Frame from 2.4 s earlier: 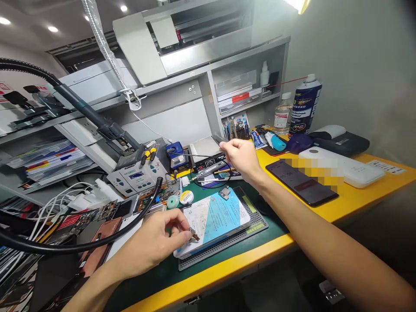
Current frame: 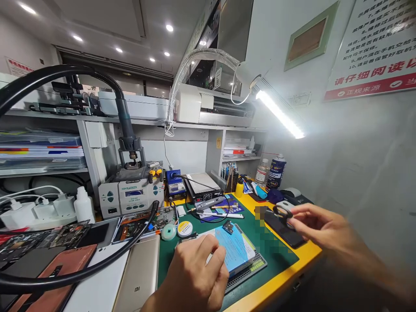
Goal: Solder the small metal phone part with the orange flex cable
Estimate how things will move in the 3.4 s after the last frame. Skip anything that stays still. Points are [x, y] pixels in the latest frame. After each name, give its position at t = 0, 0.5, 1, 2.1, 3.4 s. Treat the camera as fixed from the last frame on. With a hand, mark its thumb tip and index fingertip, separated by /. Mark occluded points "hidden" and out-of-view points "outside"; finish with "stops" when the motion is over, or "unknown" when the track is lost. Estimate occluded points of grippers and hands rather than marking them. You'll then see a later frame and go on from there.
gray soldering iron: [205, 185] [205, 185] [205, 185] [205, 185] [203, 159]
black-handled scissors: [281, 213] [242, 162] [231, 161] [230, 167] [230, 167]
left hand: [218, 255]/[229, 258] [203, 238]/[211, 242] [201, 236]/[209, 240] [202, 236]/[210, 240] [189, 215]/[181, 225]
right hand: [285, 219]/[287, 216] [242, 152]/[243, 152] [231, 150]/[233, 149] [218, 152]/[219, 150] [201, 156]/[202, 156]

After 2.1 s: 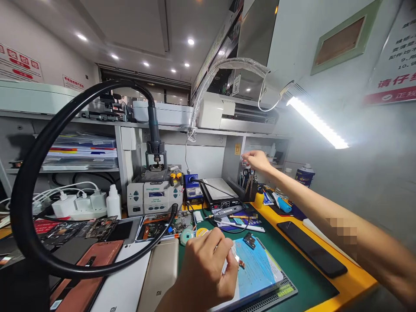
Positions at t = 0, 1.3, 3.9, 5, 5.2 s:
gray soldering iron: [220, 190] [221, 165] [245, 207] [262, 217] [262, 216]
left hand: [225, 247]/[234, 253] [212, 222]/[203, 233] unknown
right hand: [237, 158]/[239, 156] [221, 162]/[221, 162] [243, 201]/[245, 208] [246, 220]/[254, 225] [247, 218]/[254, 225]

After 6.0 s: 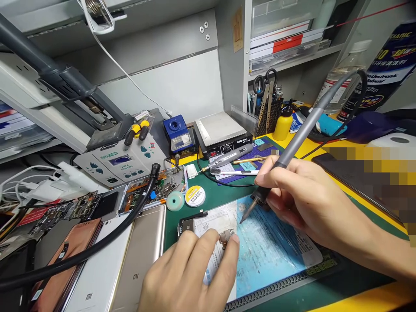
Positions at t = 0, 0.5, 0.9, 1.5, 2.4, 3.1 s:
gray soldering iron: [286, 157] [282, 161] [281, 161] [296, 162] [294, 173] [289, 178]
right hand: [255, 178]/[275, 192] [254, 177]/[270, 189] [252, 175]/[268, 187] [232, 182]/[237, 190] [232, 183]/[230, 186] [233, 183]/[227, 176]

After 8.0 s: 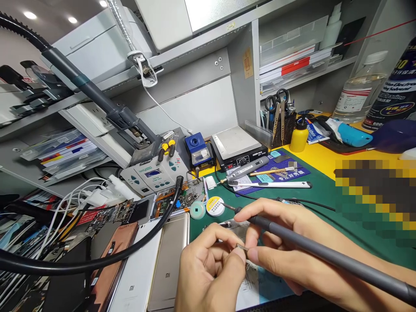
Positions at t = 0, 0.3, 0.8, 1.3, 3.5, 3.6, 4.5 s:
small metal phone part with orange flex cable: [241, 247] [243, 247] [245, 250] [246, 251] [250, 252] stops
gray soldering iron: [306, 244] [309, 231] [309, 231] [309, 240] [312, 228] stops
right hand: [239, 247]/[235, 225] [242, 239]/[238, 221] [244, 244]/[237, 224] [235, 247]/[236, 223] [244, 237]/[240, 220] [242, 233]/[239, 219] [239, 232]/[238, 218]

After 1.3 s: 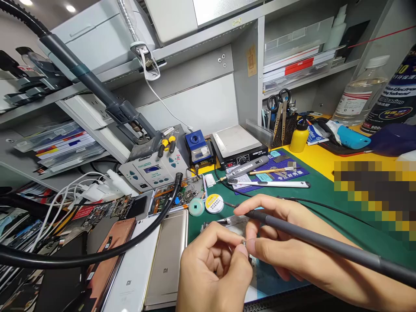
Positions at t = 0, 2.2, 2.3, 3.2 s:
gray soldering iron: [309, 237] [313, 225] stops
left hand: [251, 244]/[247, 255] [237, 238]/[251, 240] [237, 238]/[251, 239] [239, 239]/[250, 245]
right hand: [235, 243]/[236, 220] [244, 233]/[240, 216] [243, 229]/[239, 216] [240, 228]/[237, 215]

